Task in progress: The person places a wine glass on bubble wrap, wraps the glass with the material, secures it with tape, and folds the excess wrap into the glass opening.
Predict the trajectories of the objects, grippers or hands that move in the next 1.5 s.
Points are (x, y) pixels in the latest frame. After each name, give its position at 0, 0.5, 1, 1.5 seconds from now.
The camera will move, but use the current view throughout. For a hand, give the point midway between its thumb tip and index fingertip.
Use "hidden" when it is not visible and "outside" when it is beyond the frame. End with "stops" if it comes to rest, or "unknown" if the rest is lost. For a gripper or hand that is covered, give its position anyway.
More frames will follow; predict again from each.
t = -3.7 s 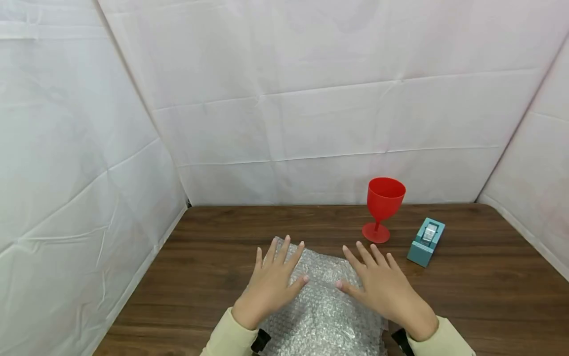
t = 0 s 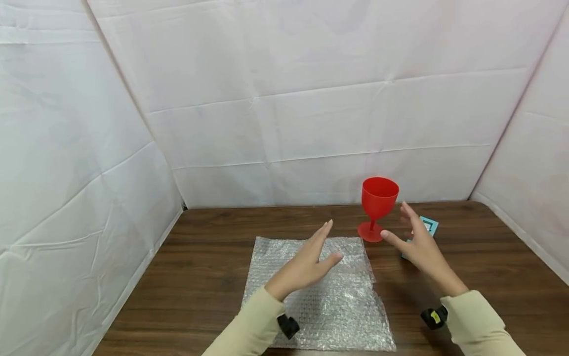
left hand: (338, 233) (354, 206) (365, 199) (362, 194)
right hand: (390, 216) (392, 202) (388, 196) (385, 188)

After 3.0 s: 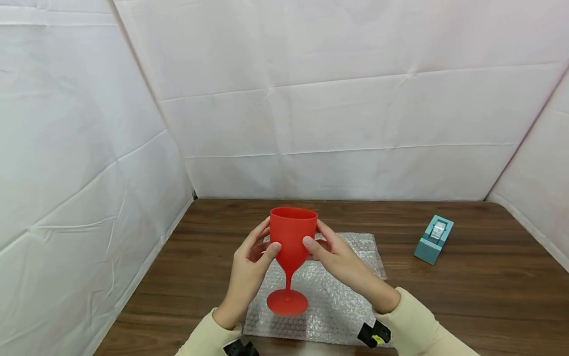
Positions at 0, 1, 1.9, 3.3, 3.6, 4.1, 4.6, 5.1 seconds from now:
red plastic wine glass: (291, 255) (270, 261) (270, 265) (270, 269) (270, 268) (272, 265) (277, 265) (281, 266)
left hand: (280, 229) (262, 232) (263, 238) (262, 244) (263, 243) (267, 239) (274, 239) (280, 241)
right hand: (305, 227) (280, 233) (282, 240) (284, 243) (286, 240) (288, 234) (294, 237) (296, 239)

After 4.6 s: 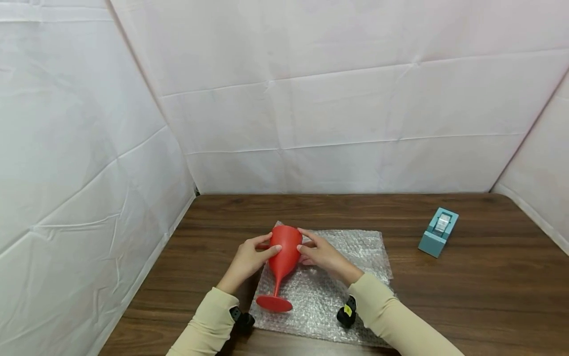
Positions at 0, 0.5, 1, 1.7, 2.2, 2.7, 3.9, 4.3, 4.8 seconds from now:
red plastic wine glass: (283, 264) (287, 265) (292, 265) (298, 267) (308, 267) (311, 268) (313, 268) stops
left hand: (280, 239) (286, 240) (283, 238) (285, 239) (298, 244) (304, 246) (304, 244) (306, 243) (310, 243)
right hand: (300, 236) (302, 238) (308, 239) (315, 239) (325, 244) (325, 246) (327, 241) stops

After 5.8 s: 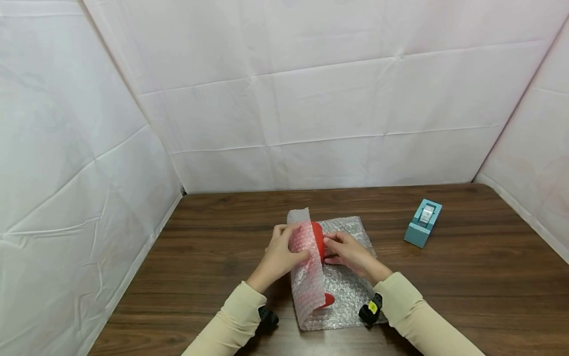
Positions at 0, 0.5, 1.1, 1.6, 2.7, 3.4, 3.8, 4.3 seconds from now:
bubble wrap sheet: (327, 272) (329, 272) (331, 271) (332, 271) (335, 271) (337, 270) stops
red plastic wine glass: (311, 260) (313, 261) (315, 260) (317, 260) (323, 259) (326, 259) (328, 259) (331, 259)
left hand: (308, 235) (312, 236) (316, 233) (310, 232) (316, 234) (320, 234) (324, 233) (329, 233)
right hand: (324, 236) (323, 235) (325, 237) (327, 239) (333, 241) (335, 241) (338, 241) (341, 242)

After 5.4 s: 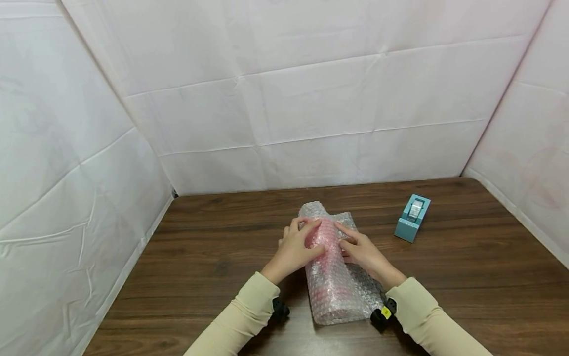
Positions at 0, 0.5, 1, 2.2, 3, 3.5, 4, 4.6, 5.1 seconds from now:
bubble wrap sheet: (334, 267) (335, 266) (336, 266) (341, 265) (343, 265) (344, 264) stops
red plastic wine glass: (326, 256) (327, 256) (329, 255) (336, 255) (338, 255) (341, 254) (343, 254) stops
left hand: (325, 230) (325, 230) (321, 226) (327, 233) (332, 232) (338, 232) (341, 231) (333, 228) (338, 233)
right hand: (338, 229) (337, 227) (338, 228) (345, 230) (350, 232) stops

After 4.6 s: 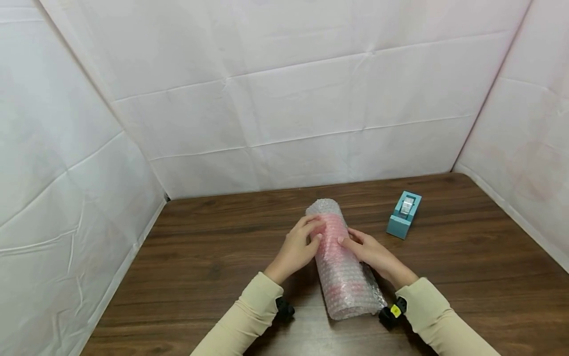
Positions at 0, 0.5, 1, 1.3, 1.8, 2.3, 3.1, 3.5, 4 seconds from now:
bubble wrap sheet: (340, 262) (342, 262) (343, 261) (342, 261) (340, 261) (332, 260) (315, 256) (312, 258) (308, 263)
red plastic wine glass: (337, 252) (339, 252) (341, 252) (340, 252) (337, 252) (331, 251) (315, 246) (311, 248) (308, 253)
left hand: (325, 227) (330, 233) (335, 232) (334, 232) (332, 233) (326, 231) (308, 221) (303, 222) (298, 226)
right hand: (343, 232) (347, 233) (351, 233) (351, 237) (347, 240) (348, 243) (336, 234) (329, 226) (312, 231)

